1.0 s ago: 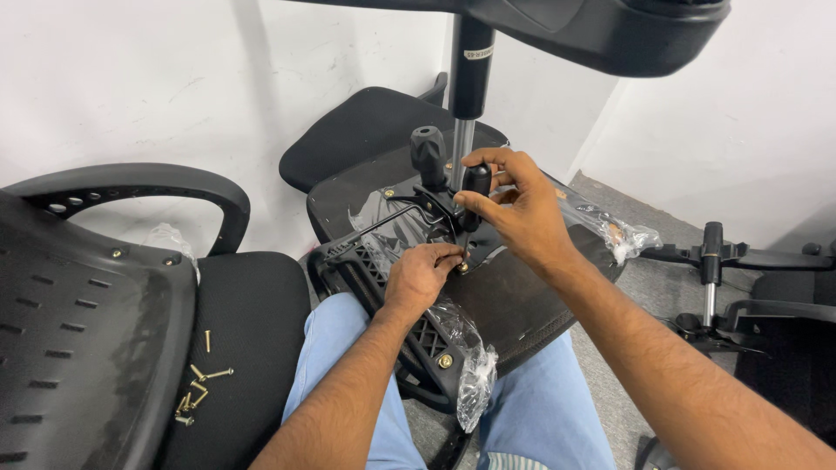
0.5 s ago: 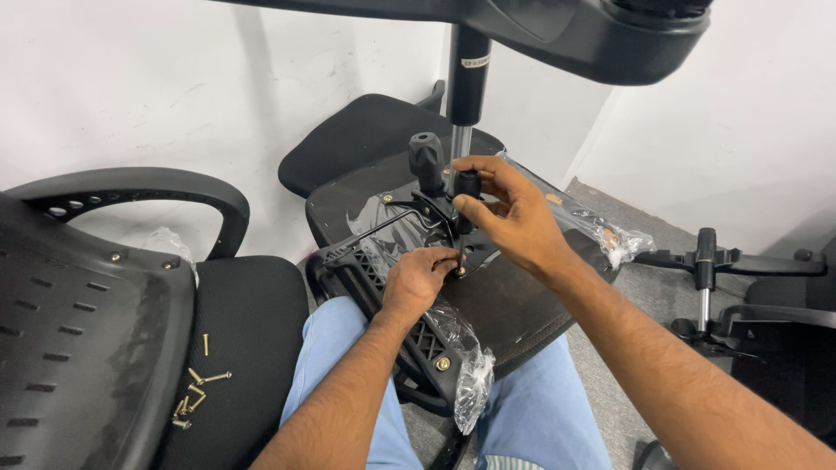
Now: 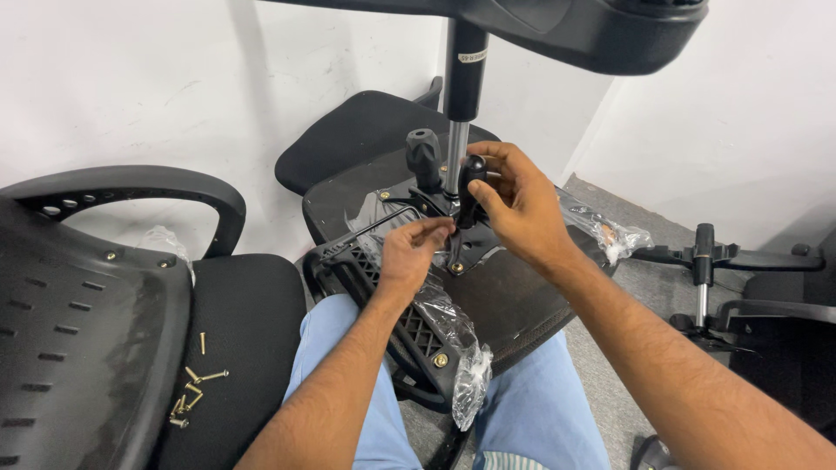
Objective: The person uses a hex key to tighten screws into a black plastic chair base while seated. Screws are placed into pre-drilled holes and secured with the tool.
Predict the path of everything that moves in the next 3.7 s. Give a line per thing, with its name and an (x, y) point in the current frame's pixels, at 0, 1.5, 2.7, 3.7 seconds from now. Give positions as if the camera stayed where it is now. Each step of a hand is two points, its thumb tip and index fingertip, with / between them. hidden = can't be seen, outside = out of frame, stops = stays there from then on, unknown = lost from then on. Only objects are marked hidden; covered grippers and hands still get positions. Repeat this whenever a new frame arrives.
left hand: (447, 228)/(453, 220) (477, 200)/(474, 178) (485, 203)/(459, 186) (482, 211)/(455, 202)
right hand: (472, 186)/(470, 150) (483, 176)/(473, 151) (462, 187)/(469, 161) (456, 190)/(462, 166)

